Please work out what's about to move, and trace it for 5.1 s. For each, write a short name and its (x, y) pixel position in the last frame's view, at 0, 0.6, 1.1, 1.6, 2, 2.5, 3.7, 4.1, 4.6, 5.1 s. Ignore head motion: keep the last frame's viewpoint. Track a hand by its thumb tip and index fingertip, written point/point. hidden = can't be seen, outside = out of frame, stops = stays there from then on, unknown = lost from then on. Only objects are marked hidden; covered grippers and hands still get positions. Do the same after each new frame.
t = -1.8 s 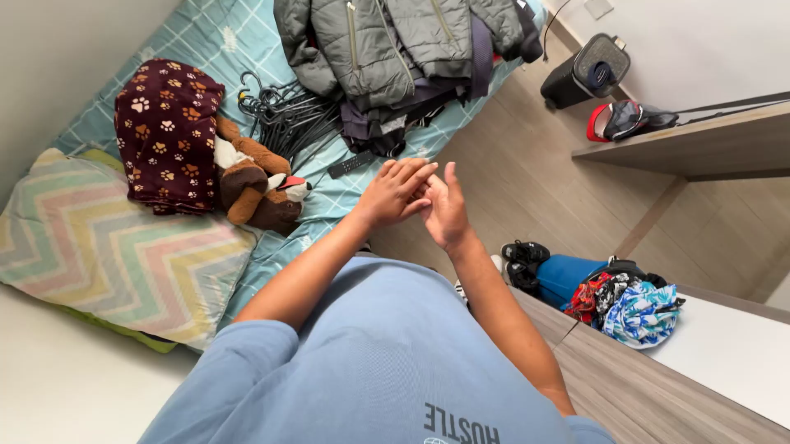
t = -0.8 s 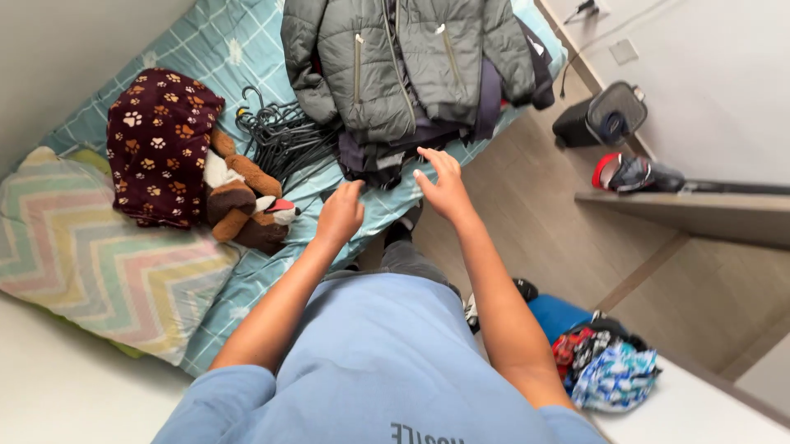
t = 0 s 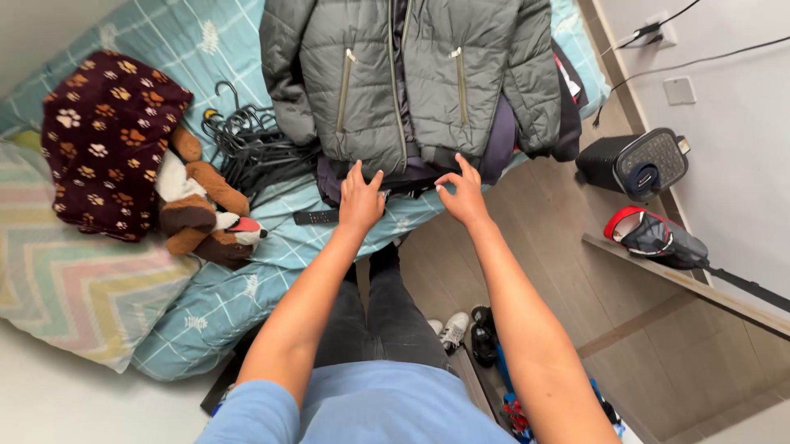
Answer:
gray-green puffer jacket: (401, 72) (401, 72) (407, 86) (420, 91) (405, 150) (394, 198) (397, 237) (392, 234) (382, 218) (407, 261)
left hand: (382, 196)/(378, 173) (372, 177)/(373, 164) (364, 181)/(363, 175) (382, 247)/(375, 219) (369, 260)/(369, 258) (376, 368)/(381, 349) (388, 431)/(404, 415) (300, 289)/(349, 327) (345, 260)/(314, 216) (309, 262)/(285, 234)
right hand: (437, 192)/(438, 183) (435, 194)/(442, 165) (430, 191)/(438, 171) (389, 261)/(390, 244) (366, 313)/(358, 308) (410, 266)/(424, 243) (436, 247)/(425, 232) (419, 310)/(413, 278) (452, 342)/(441, 301) outside/(486, 443)

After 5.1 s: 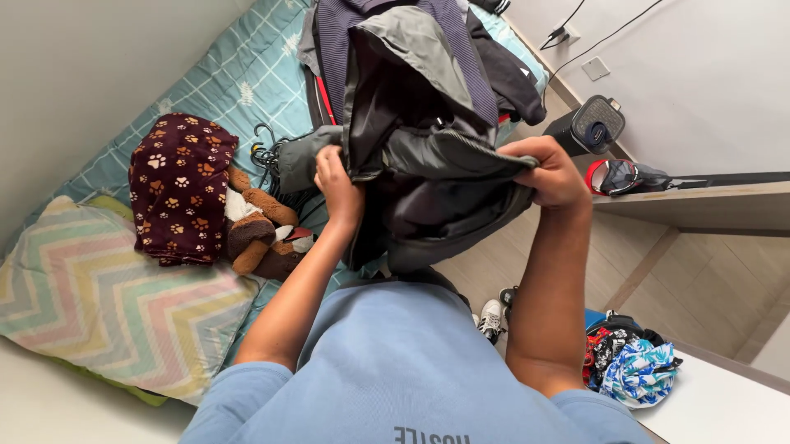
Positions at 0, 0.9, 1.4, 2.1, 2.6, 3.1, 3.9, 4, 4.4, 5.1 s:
gray-green puffer jacket: (420, 160) (487, 174) (484, 224) (423, 273) (364, 292) (296, 280) (281, 298) (285, 300) (275, 294) (273, 274)
left hand: (356, 169)/(338, 147) (463, 152)/(460, 143) (506, 216)/(502, 202) (413, 264)/(408, 253) (328, 272)/(336, 263) (213, 272)/(226, 268) (322, 282)/(292, 243) (307, 269)/(286, 238) (286, 283)/(238, 238) (254, 265)/(265, 252)
right hand: (515, 174)/(497, 159) (548, 163)/(578, 112) (512, 246)/(517, 192) (432, 249)/(435, 242) (363, 257)/(366, 247) (312, 247)/(284, 205) (271, 285)/(247, 263) (273, 290)/(245, 270) (293, 289)/(270, 229) (277, 284)/(270, 260)

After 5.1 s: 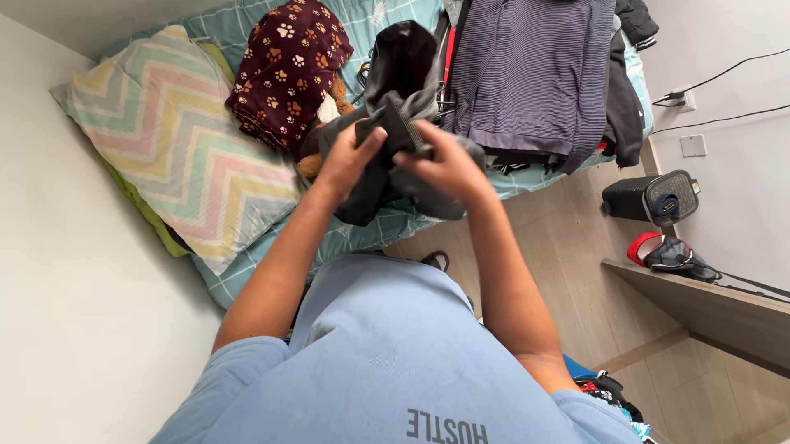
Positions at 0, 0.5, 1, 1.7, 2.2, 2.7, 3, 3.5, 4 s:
gray-green puffer jacket: (393, 148) (381, 146) (387, 147) (400, 123) (400, 123) (395, 121) (395, 117) (403, 103) (394, 123)
black plastic hanger: hidden hidden hidden hidden hidden (426, 79) (421, 87) (437, 59) (450, 91)
left hand: (381, 131)/(387, 129) (384, 138)/(377, 138) (395, 142)/(385, 142) (395, 103)/(389, 117) (399, 99)/(390, 107) (396, 99)/(388, 105) (400, 99)/(391, 104) (410, 91)/(402, 94) (410, 107)/(402, 108)
right hand: (400, 153)/(402, 131) (418, 156)/(409, 132) (462, 121)/(455, 120) (437, 104)/(437, 97) (423, 107)/(428, 80) (429, 95)/(430, 69) (430, 98)/(439, 99) (455, 86)/(458, 92) (450, 114)/(445, 107)

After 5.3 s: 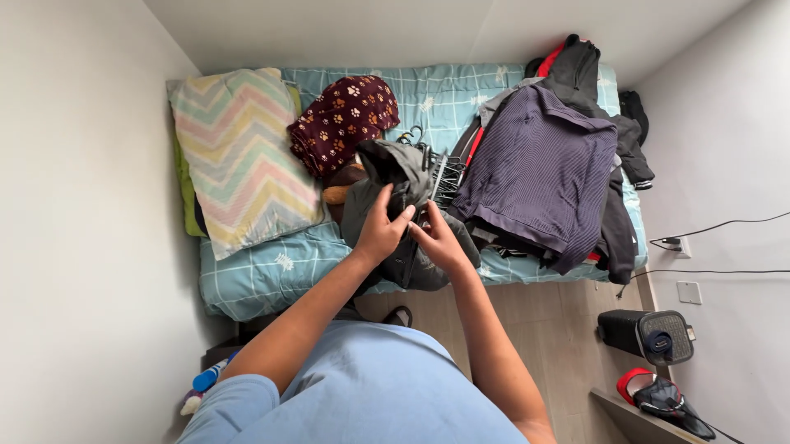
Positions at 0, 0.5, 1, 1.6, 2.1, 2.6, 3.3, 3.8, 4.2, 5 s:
gray-green puffer jacket: (401, 224) (390, 226) (396, 211) (394, 215) (382, 222) (381, 216) (388, 224) (398, 237) (408, 237) (418, 234)
black plastic hanger: (437, 185) (437, 169) (514, 220) (498, 229) (445, 232) (455, 250) (467, 252) (483, 250) (465, 276) (508, 247)
left hand: (411, 207)/(400, 184) (411, 212)/(414, 187) (351, 158)/(364, 154) (405, 157)/(415, 155) (397, 209)/(403, 200) (385, 208)/(386, 207) (391, 235)/(385, 240) (374, 205)/(385, 211) (389, 189)/(392, 181) (385, 208)/(397, 188)
right hand: (410, 227)/(415, 203) (411, 216)/(421, 194) (478, 222)/(498, 216) (483, 285)/(487, 272) (451, 247)/(444, 252) (460, 257)/(456, 257) (472, 251)/(471, 265) (439, 250)/(471, 242) (463, 263)/(462, 260) (498, 253)/(496, 243)

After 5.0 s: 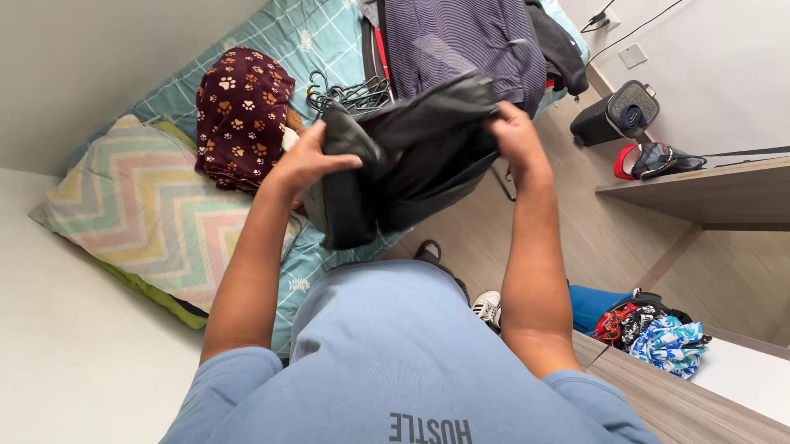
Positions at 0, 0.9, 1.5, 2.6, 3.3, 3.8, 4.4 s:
gray-green puffer jacket: (401, 160) (413, 155) (474, 146) (464, 141) (442, 159) (382, 145) (358, 135)
black plastic hanger: (484, 111) (503, 143) (506, 143) (512, 151) (473, 132) (406, 97) (392, 79)
left hand: (358, 160)/(351, 134) (395, 102)/(395, 94) (496, 112)/(496, 85) (515, 171)/(517, 159) (448, 164)/(422, 131) (363, 110)/(354, 100) (351, 92)/(350, 77)
right hand: (478, 123)/(470, 116) (546, 140)/(534, 130) (513, 138)/(506, 131) (502, 131)/(504, 122) (476, 140)/(478, 128) (527, 54)/(528, 50) (405, 155)/(408, 130)

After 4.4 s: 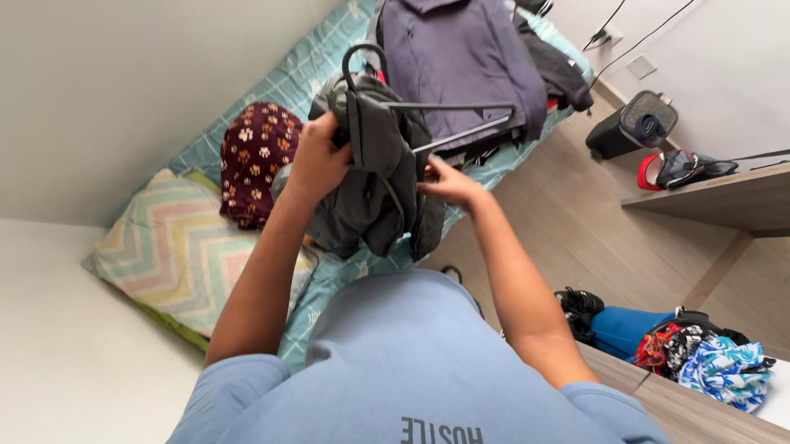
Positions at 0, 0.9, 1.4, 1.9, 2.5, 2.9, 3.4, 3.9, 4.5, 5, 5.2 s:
gray-green puffer jacket: (368, 173) (412, 135) (387, 116) (389, 110) (391, 147) (411, 163) (420, 173) (416, 149) (431, 178) (406, 182) (405, 195)
black plastic hanger: (395, 121) (399, 78) (382, 45) (382, 55) (399, 85) (417, 93) (445, 120) (462, 106) (459, 136) hidden hidden
left hand: (357, 137)/(355, 123) (361, 115)/(334, 117) (342, 88)/(322, 100) (347, 88)/(337, 85) (365, 84)/(357, 88) (404, 110)/(388, 90) (429, 132)/(421, 121) (404, 121)/(397, 103) (410, 158)/(392, 151) (400, 120)/(402, 118) (430, 150)/(438, 109)
right hand: (416, 187)/(418, 163) (506, 58)/(513, 49) (455, 120)/(465, 98) (452, 165)/(451, 148) (449, 119)/(462, 110) (467, 109)/(478, 117) (444, 107)/(477, 111) (473, 77)/(492, 112) (453, 122)/(480, 130) (430, 154)/(457, 152) (424, 170)/(452, 170)

